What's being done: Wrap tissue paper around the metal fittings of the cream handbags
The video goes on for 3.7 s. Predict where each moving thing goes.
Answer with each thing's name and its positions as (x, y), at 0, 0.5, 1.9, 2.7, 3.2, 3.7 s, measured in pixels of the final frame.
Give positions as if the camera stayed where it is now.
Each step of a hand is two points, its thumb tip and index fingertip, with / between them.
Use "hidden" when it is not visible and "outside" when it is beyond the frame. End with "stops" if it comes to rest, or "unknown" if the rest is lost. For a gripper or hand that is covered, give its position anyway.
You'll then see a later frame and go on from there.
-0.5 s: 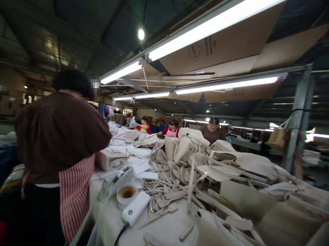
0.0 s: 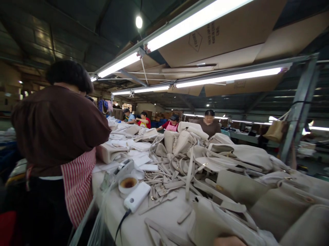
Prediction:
cream handbag: hidden outside (237, 238) (237, 242) (239, 243) outside

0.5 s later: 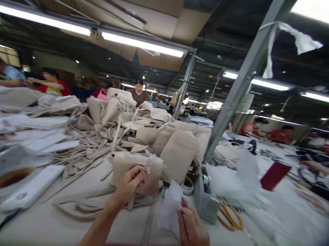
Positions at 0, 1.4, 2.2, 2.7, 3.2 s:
white tissue paper sheet: (171, 208) (150, 202) (152, 201) (151, 205) (143, 197)
left hand: (146, 171)/(146, 176) (146, 182)/(145, 183) (145, 185)/(147, 184) (138, 189)/(138, 193) (138, 191)/(132, 201)

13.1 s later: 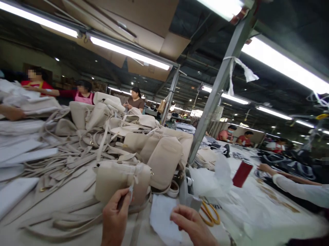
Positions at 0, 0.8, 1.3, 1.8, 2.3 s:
white tissue paper sheet: (129, 197) (126, 199) (123, 212) (119, 218) (120, 206)
left hand: (131, 194)/(129, 193) (127, 201)/(128, 194) (129, 197)/(126, 202) (128, 202)/(126, 199) (124, 198)/(119, 193)
right hand: (171, 217)/(172, 223) (128, 195)/(128, 202) (126, 200)/(126, 201) (129, 200)/(124, 187) (124, 195)/(124, 190)

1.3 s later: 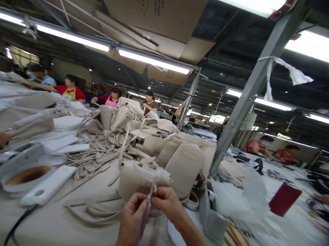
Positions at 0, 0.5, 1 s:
white tissue paper sheet: (147, 212) (143, 216) (144, 205)
left hand: (152, 198)/(149, 203) (151, 203)/(148, 199) (148, 198)/(142, 192)
right hand: (149, 200)/(149, 202) (153, 201)/(148, 188) (148, 196)/(146, 190)

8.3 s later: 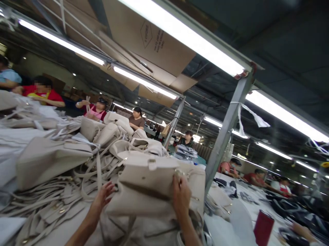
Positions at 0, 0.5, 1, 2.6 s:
cream handbag: (149, 188) (146, 213) (140, 235) (141, 211)
left hand: (105, 185)/(113, 184) (121, 198)/(124, 186) (120, 198)/(123, 190) (147, 202)/(147, 193)
right hand: (179, 176)/(176, 183) (177, 211)/(178, 209) unknown

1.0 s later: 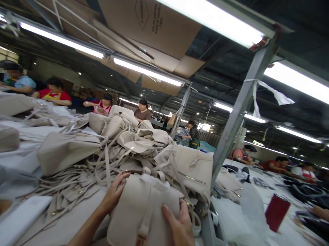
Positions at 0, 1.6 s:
cream handbag: (147, 212) (146, 192)
left hand: (125, 182)/(128, 175) (151, 185)/(151, 177)

